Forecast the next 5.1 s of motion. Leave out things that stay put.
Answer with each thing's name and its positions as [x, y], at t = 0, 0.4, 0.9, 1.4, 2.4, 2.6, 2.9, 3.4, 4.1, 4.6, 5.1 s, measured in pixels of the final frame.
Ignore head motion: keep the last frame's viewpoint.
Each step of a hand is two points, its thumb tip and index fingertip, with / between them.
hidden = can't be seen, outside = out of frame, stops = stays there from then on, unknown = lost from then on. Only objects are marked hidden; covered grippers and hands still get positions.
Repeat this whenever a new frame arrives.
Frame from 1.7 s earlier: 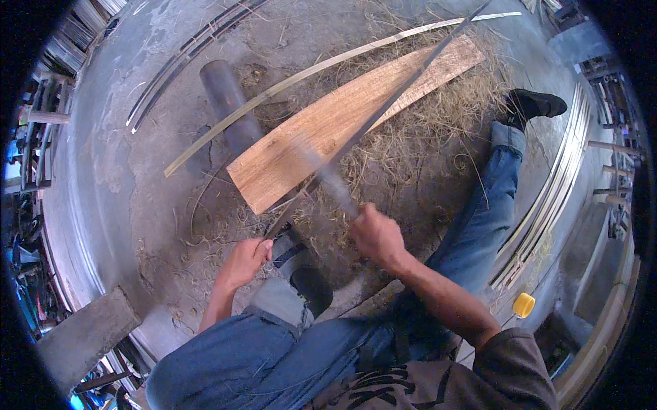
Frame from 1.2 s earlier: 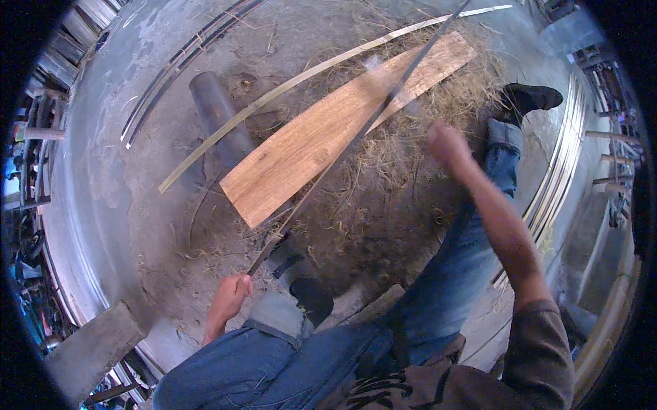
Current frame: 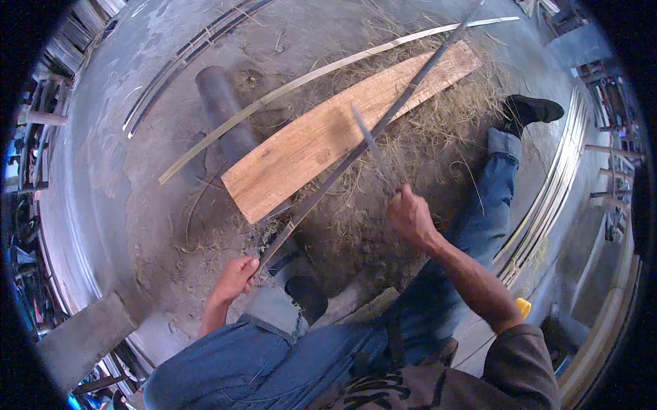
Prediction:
long-bladed knife: [376, 151] [400, 135] [287, 229] [363, 147] [361, 138] [271, 262] [315, 214] [374, 136] [340, 178] [458, 98] [350, 144]
long thin bamboo strip: [351, 159] [350, 152] [354, 136] [348, 146] [364, 121] [342, 137] [354, 140] [343, 148] [352, 149] [358, 148] [362, 131]
left hand: [256, 260]/[255, 275] [250, 273]/[251, 286] [274, 250]/[281, 266] [252, 269]/[253, 284] [258, 243]/[258, 262] [253, 254]/[250, 261] [246, 274]/[243, 283] [235, 291]/[234, 297] [256, 257]/[257, 271] [252, 263]/[254, 277] [254, 280]/[261, 283]
right hand: [395, 208]/[398, 201] [432, 141]/[435, 137] [339, 257]/[342, 255] [399, 195]/[402, 192] [392, 187]/[398, 177] [329, 275]/[328, 263] [377, 230]/[381, 222] [419, 165]/[419, 155] [364, 233]/[368, 226] [452, 141]/[452, 143] [387, 186]/[392, 190]

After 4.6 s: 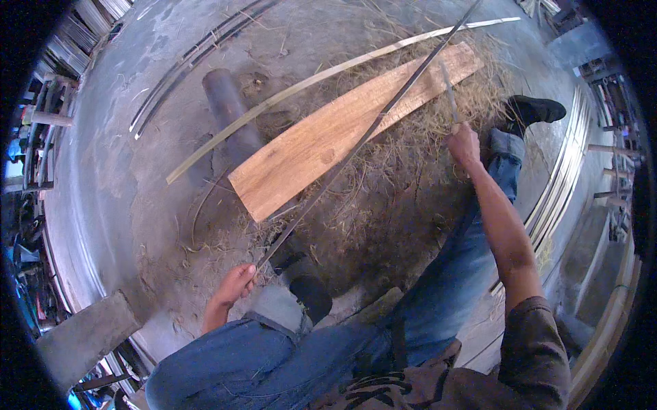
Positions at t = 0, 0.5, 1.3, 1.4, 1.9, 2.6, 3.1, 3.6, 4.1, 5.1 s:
long-bladed knife: [451, 97] [346, 147] [417, 112] [393, 128] [305, 199] [352, 157] [430, 85] [348, 176] [440, 81] [348, 163]
long thin bamboo strip: [354, 151] [357, 134] [352, 143] [348, 143] [358, 131] [351, 136] [347, 140] [351, 146] [344, 151] [345, 141]
left hand: [253, 267]/[255, 280] [255, 282]/[263, 285] [243, 295]/[242, 304] [246, 291]/[244, 300] [264, 260]/[263, 275] [249, 291]/[247, 295] [244, 287]/[245, 298] [250, 277]/[252, 292] [246, 291]/[245, 303] [262, 260]/[262, 271]
right hand: [446, 141]/[446, 142] [384, 187]/[389, 191] [418, 165]/[422, 161] [409, 176]/[412, 170] [352, 244]/[350, 235] [405, 182]/[406, 179] [448, 126]/[453, 121] [379, 230]/[383, 223] [440, 127]/[441, 127] [385, 204]/[389, 195]

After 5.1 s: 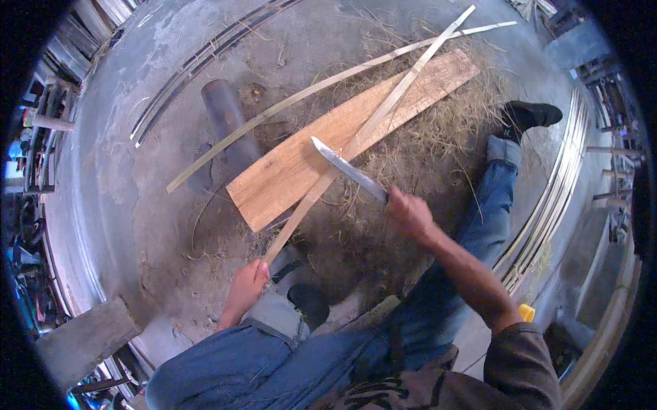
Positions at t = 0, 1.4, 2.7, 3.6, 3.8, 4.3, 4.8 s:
long-bladed knife: [352, 171] [361, 146] [417, 132] [330, 218] [370, 166] [366, 153] [296, 269]
long thin bamboo strip: [350, 150] [343, 158] [355, 160] [341, 173] [342, 172] [344, 167] [355, 155]
left hand: [264, 264]/[263, 275] [269, 250]/[269, 268] [269, 262]/[268, 275] [268, 263]/[266, 278] [257, 280]/[255, 294] [254, 289]/[254, 299] [256, 278]/[257, 297]
right hand: [388, 213]/[391, 204] [395, 191]/[402, 185] [422, 171]/[427, 164] [381, 243]/[384, 234] [397, 213]/[399, 203] [416, 182]/[419, 177] [358, 263]/[359, 258]

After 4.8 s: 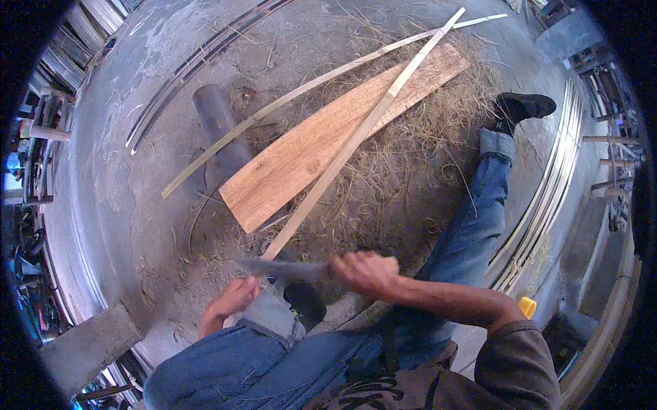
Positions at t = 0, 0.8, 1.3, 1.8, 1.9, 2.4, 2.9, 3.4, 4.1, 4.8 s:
long-bladed knife: [291, 270] [402, 105] [474, 102] [422, 123] [411, 128] [350, 155] [259, 259] [330, 191] [398, 106] [315, 186]
long thin bamboo strip: [346, 153] [344, 158] [350, 157] [280, 216] [267, 236] [287, 211] [304, 186] [326, 168] [312, 174] [301, 192]
left hand: [252, 279]/[253, 299] [234, 295]/[236, 309] [231, 294]/[233, 308] [246, 258]/[246, 263] [247, 260]/[247, 268] [253, 259]/[246, 259] [243, 259]/[243, 276] [231, 275]/[229, 288] [232, 264]/[234, 278] [224, 270]/[224, 283]
right hand: [352, 261]/[353, 256] [426, 152]/[428, 145] [466, 131]/[474, 127] [426, 151]/[428, 143] [414, 172]/[415, 162] [396, 192]/[403, 187] [313, 268]/[319, 259] [386, 214]/[390, 206] [424, 156]/[430, 149] [348, 245]/[353, 235]

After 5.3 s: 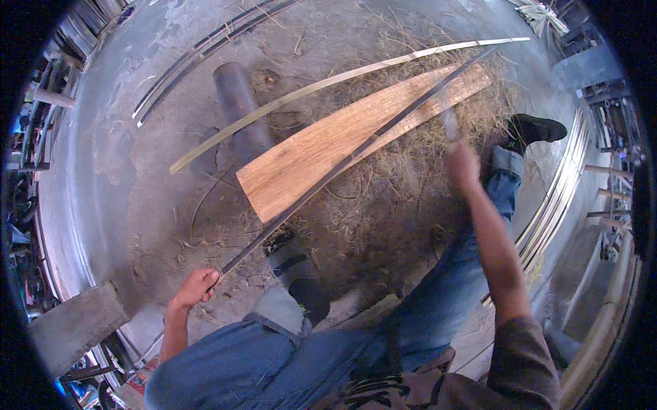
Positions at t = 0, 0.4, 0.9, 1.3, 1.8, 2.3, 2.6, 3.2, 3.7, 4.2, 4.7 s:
long-bladed knife: [450, 121] [366, 151] [363, 161] [428, 134] [470, 109] [376, 158] [381, 152] [254, 258] [327, 196] [478, 87] [310, 175]
long thin bamboo strip: [324, 180] [316, 188] [321, 184] [331, 177] [323, 184] [334, 171] [324, 168] [322, 165] [324, 170] [313, 181] [325, 159]
left hand: [218, 271]/[215, 287] [214, 281]/[211, 295] [204, 282]/[203, 301] [215, 271]/[211, 286] [185, 299]/[183, 313] [216, 266]/[214, 280] [227, 256]/[220, 265] [232, 257]/[226, 271] [221, 273]/[216, 289] [199, 286]/[198, 303] [226, 249]/[224, 266]
right hand: [452, 160]/[457, 159] [407, 195]/[415, 197] [382, 213]/[390, 209] [418, 191]/[421, 189] [467, 150]/[471, 146] [407, 207]/[412, 203] [419, 189]/[422, 189] [318, 269]/[316, 256] [384, 217]/[388, 207] [471, 126]/[477, 124] [356, 228]/[357, 226]

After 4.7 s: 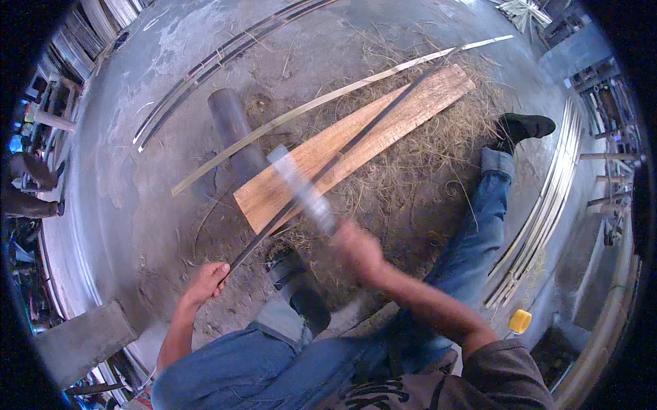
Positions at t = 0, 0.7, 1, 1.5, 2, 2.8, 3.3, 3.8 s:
long-bladed knife: [305, 192] [341, 190] [428, 129] [301, 206] [412, 140] [416, 131] [311, 196] [380, 146]
long thin bamboo strip: [318, 176] [304, 205] [309, 205] [319, 183] [316, 193] [302, 205] [301, 199] [305, 200]
left hand: [228, 266]/[227, 282] [208, 292]/[205, 307] [204, 301]/[202, 316] [239, 258]/[244, 271] [215, 283]/[216, 297] [249, 253]/[244, 265] [238, 265]/[234, 280] [222, 288]/[218, 302]
right hand: [351, 240]/[353, 238] [390, 214]/[393, 214] [438, 163]/[446, 157] [346, 238]/[349, 234] [419, 187]/[425, 183] [424, 188]/[431, 182] [334, 255]/[338, 248] [403, 204]/[404, 195]

